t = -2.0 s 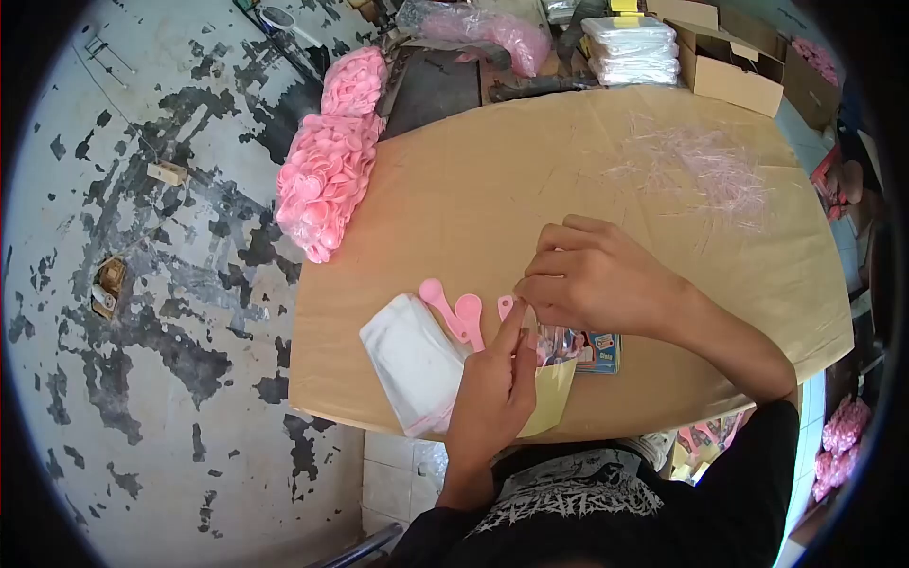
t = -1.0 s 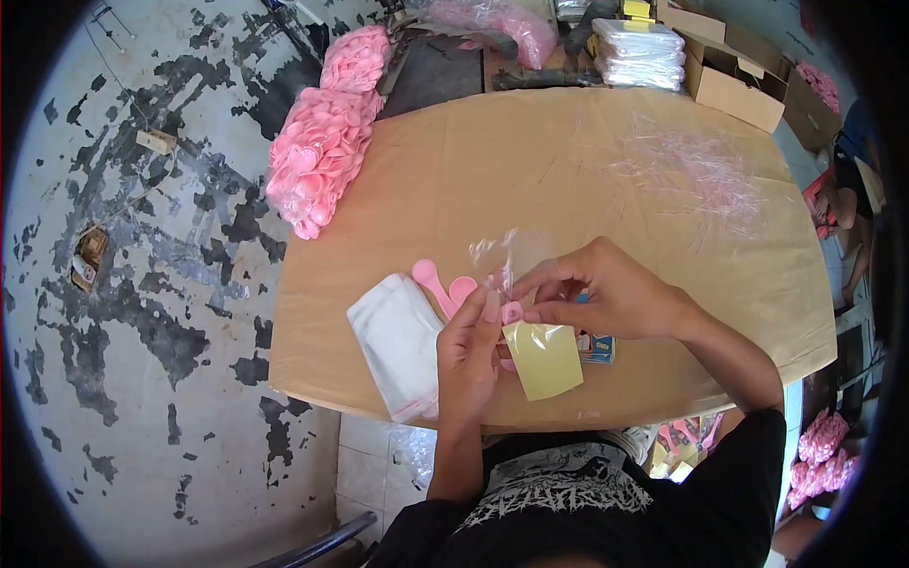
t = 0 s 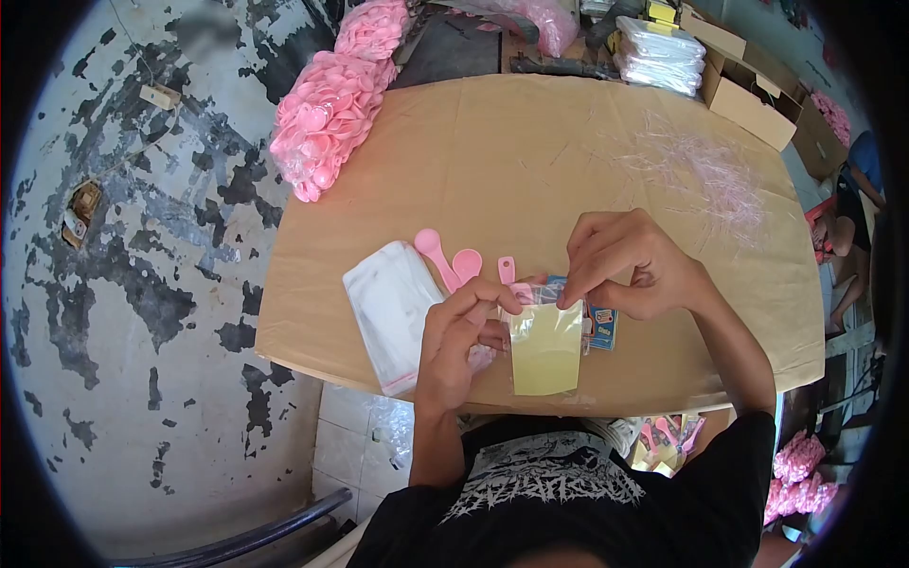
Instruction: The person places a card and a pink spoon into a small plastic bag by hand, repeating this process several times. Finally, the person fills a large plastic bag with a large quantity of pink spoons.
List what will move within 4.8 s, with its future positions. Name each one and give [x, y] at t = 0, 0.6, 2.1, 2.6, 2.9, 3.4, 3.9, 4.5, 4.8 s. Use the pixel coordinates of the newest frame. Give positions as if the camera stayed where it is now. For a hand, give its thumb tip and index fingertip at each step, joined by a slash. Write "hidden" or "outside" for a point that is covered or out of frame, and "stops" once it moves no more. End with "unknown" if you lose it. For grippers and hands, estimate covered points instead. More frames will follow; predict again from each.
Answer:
small clear plastic bag: hidden [395, 318] [392, 315] [386, 225] [431, 281] [429, 291] [419, 308] [412, 290] [414, 274]
blue picture card with yellow back: hidden hidden hidden hidden hidden hidden hidden [558, 266] [548, 293]
blue picture card with yellow back: [599, 325] [599, 325] [599, 325] [599, 325] [599, 325] [577, 275] [571, 281] [535, 206] [535, 206]
left hand: [504, 306]/[509, 300] [543, 342]/[525, 316] outside [421, 336]/[397, 324] [438, 292]/[468, 265] [467, 293]/[480, 270] [475, 303]/[477, 279] [452, 274]/[439, 250] [479, 269]/[466, 241]
right hand: [588, 295]/[568, 302] [582, 303]/[563, 273] [435, 294]/[440, 291] [456, 270]/[448, 269] [545, 300]/[536, 270] [592, 287]/[586, 270] [588, 285]/[570, 255] [585, 263]/[569, 260] [576, 293]/[561, 282]

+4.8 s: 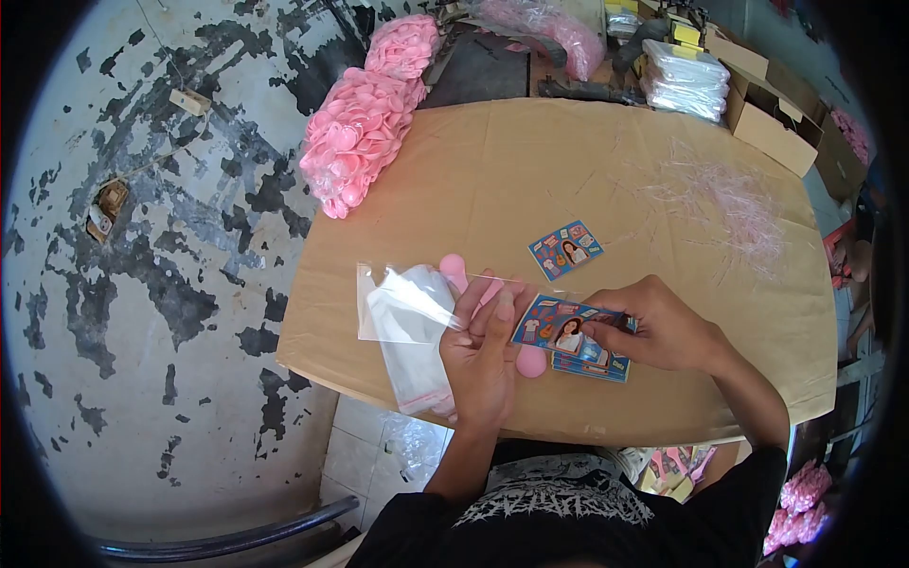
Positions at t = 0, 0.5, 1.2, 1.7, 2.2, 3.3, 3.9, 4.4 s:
small clear plastic bag: [438, 305] [562, 319] [632, 210] [622, 222] [606, 241] [522, 323] [497, 329] [446, 334]
blue picture card with yellow back: [565, 328] [551, 317] [624, 207] [615, 220] [601, 242] [505, 322] [444, 346] [396, 355]
pink plastic spoon: [531, 355] [531, 355] [531, 355] [531, 355] [531, 355] [531, 355] [531, 355] [598, 263]
left hand: [500, 303]/[490, 273] [535, 328]/[529, 276] [450, 381]/[473, 372] [485, 380]/[487, 367] [484, 364]/[484, 347] [496, 327]/[490, 264] [468, 356]/[435, 307] [410, 362]/[381, 313]
right hand: [592, 330]/[579, 318] [587, 326]/[588, 321] [648, 208]/[663, 221] [638, 219]/[640, 217] [628, 242]/[618, 237] [547, 309]/[560, 307] [540, 312]/[515, 297] [638, 256]/[620, 251]

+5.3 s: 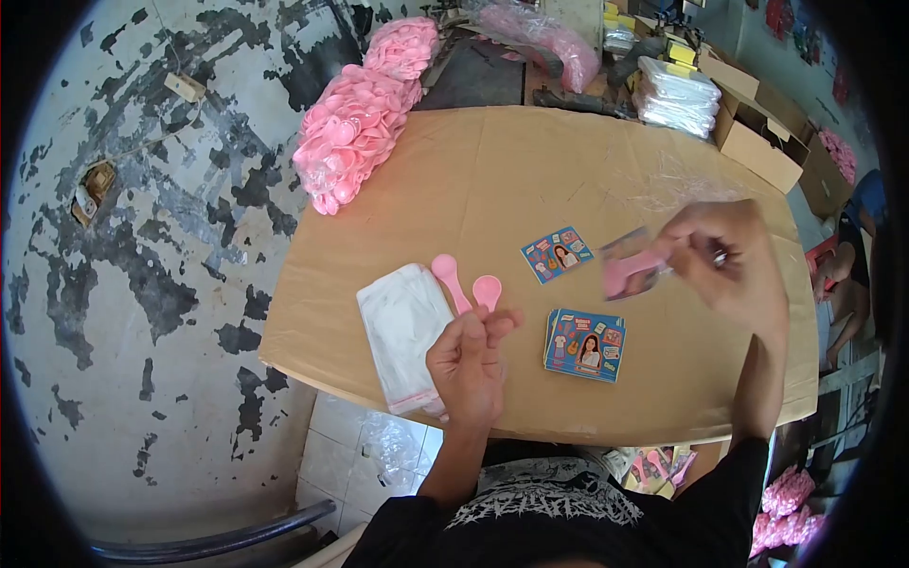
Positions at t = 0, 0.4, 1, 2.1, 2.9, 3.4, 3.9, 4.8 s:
small clear plastic bag: [650, 258] [527, 309] [555, 335] [534, 326] [555, 340] [552, 368] [553, 366] hidden
blue picture card with yellow back: [629, 264] [602, 309] [557, 372] [539, 351] [558, 353] [554, 384] [555, 383] hidden
pink plastic spoon: [633, 267] [545, 313] [578, 331] [553, 311] [557, 309] [562, 330] [548, 337] hidden
left hand: [477, 334]/[465, 288] [564, 325]/[559, 277] [528, 311]/[528, 276] [500, 281]/[505, 247] [522, 305]/[535, 286] [504, 330]/[530, 324] [534, 368]/[517, 354] [422, 394]/[424, 371]
right hand: [666, 261]/[670, 259] [581, 234]/[570, 202] [566, 290]/[564, 272] [602, 280]/[582, 250] [569, 302]/[548, 287] [596, 317]/[576, 327] [574, 348]/[553, 321] [456, 337]/[467, 328]

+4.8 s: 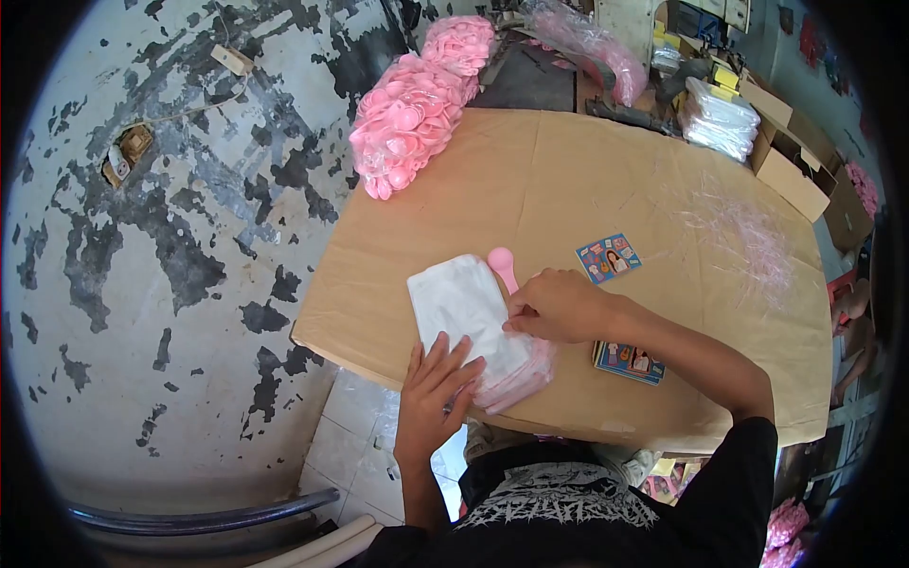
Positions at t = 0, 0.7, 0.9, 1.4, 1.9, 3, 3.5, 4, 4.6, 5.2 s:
small clear plastic bag: [472, 324] [573, 284] [591, 265] [598, 290] [571, 295] [629, 317] [649, 349] [507, 344] [503, 320] [714, 246]
blue picture card with yellow back: [629, 361] [629, 361] [636, 335] [643, 284] [649, 282] [628, 325] [605, 352] [464, 363] [468, 335] [537, 350]
pink plastic spoon: [548, 289] [548, 289] [548, 289] [548, 289] [548, 289] [548, 289] [548, 289] [548, 289] [615, 273] [623, 298]
left hand: [473, 384]/[478, 361] [555, 301]/[581, 285] [575, 293]/[580, 281] [591, 298]/[593, 277] [556, 284]/[542, 262] [613, 326]/[614, 292] [630, 367]/[622, 303] [513, 360]/[464, 324] [508, 331]/[466, 292] [655, 363]/[614, 276]
right hand: [514, 329]/[523, 322] [646, 316]/[648, 296] [649, 323]/[654, 319] [652, 288]/[639, 278] [662, 288]/[651, 280] [648, 338]/[636, 324] [630, 347]/[626, 342] [551, 301]/[564, 288] [632, 277]/[623, 276] [678, 295]/[678, 279]

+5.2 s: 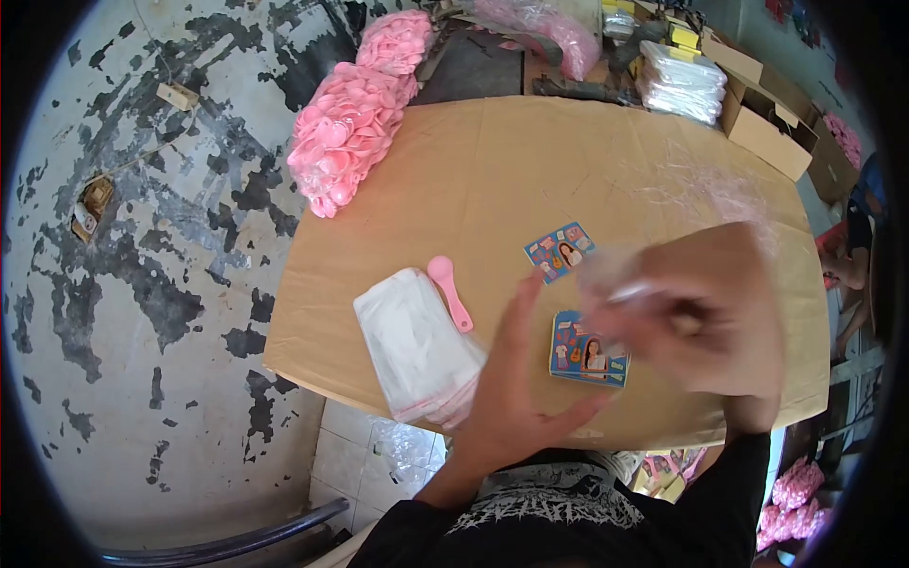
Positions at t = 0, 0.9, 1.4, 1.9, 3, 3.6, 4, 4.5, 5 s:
small clear plastic bag: [614, 291] [578, 365] [570, 345] [559, 361] [539, 343] [550, 354] [552, 363] [561, 362] hidden
blue picture card with yellow back: [463, 378] [578, 388] [568, 376] [558, 388] [545, 363] [551, 360] [552, 371] [561, 368] hidden
pink plastic spoon: [546, 321] [562, 353] [556, 338] hidden [518, 313] [522, 315] [533, 316] [539, 325] hidden
left hand: [599, 384]/[542, 289] [545, 332]/[533, 280] [538, 315]/[543, 282] [543, 329]/[544, 294] [488, 310]/[516, 286] [503, 326]/[518, 303] [505, 331]/[528, 327] [548, 378]/[537, 336] [433, 403]/[432, 375]
right hand: [603, 322]/[604, 302] [576, 304]/[573, 284] [579, 283]/[589, 261] [574, 301]/[574, 289] [553, 334]/[526, 295] [568, 304]/[543, 294] [599, 319]/[572, 334] [571, 354]/[538, 318] [486, 352]/[496, 333]

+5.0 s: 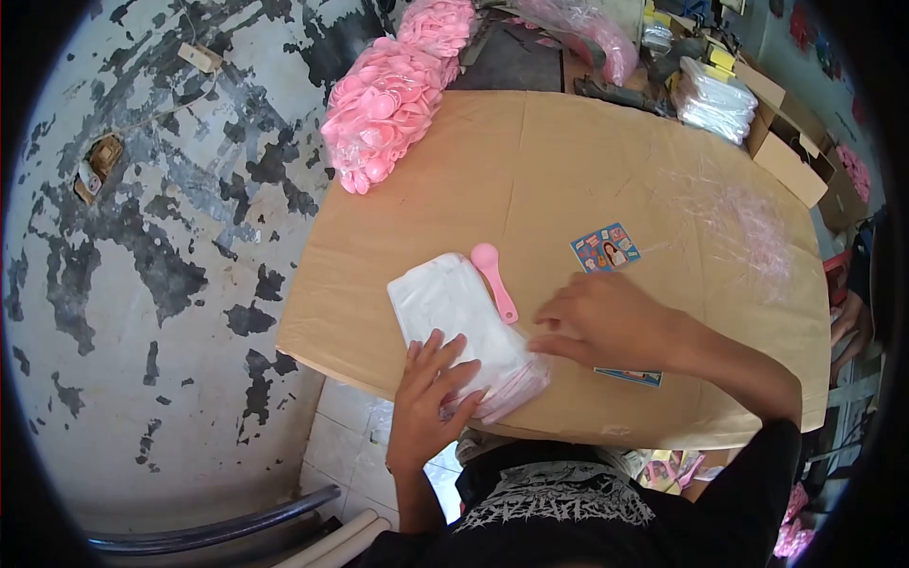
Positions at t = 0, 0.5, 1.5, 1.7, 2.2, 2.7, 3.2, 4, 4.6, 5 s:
small clear plastic bag: [457, 324] [490, 318] [511, 319] [516, 316] [542, 360] [481, 401] [437, 338] [749, 232] [617, 336] [608, 360]
blue picture card with yellow back: [605, 248] [605, 248] [626, 283] [594, 313] [534, 351] [442, 410] [401, 367] [675, 253] [610, 370] [593, 385]
pink plastic spoon: [494, 281] [494, 281] [494, 281] [494, 281] [494, 281] [494, 281] [530, 259] [683, 251] [580, 342] [581, 341]
left hand: [475, 396]/[477, 366] [474, 396]/[474, 384] [497, 315]/[498, 289] [517, 316]/[520, 283] [562, 360]/[556, 310] [499, 418]/[469, 373] [467, 346]/[408, 306] [590, 349]/[512, 261] [560, 313]/[567, 282] [574, 315]/[574, 292]
right hand: [544, 344]/[551, 326] [542, 302]/[541, 301] [625, 288]/[619, 274] [600, 322]/[590, 302] [573, 362]/[561, 350] [527, 395]/[515, 389] [556, 274]/[546, 260] [723, 232]/[721, 232] [609, 284]/[596, 253] [599, 303]/[594, 283]

